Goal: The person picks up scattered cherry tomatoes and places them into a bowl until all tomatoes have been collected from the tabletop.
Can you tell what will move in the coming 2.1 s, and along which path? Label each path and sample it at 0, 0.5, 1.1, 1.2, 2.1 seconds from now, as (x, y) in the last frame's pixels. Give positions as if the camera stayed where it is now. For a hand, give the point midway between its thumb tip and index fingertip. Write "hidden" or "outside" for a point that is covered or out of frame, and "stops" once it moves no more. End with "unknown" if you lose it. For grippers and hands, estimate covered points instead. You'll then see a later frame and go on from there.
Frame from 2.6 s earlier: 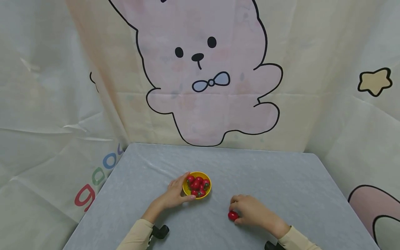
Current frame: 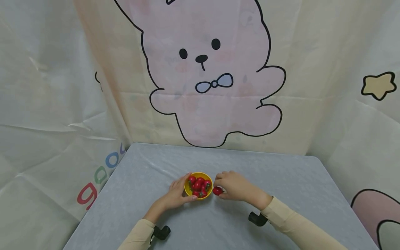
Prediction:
red cherry tomato: (217, 191) (208, 186) (197, 184) stops
right hand: (220, 194) (209, 189) (198, 187) (197, 187) (193, 189)

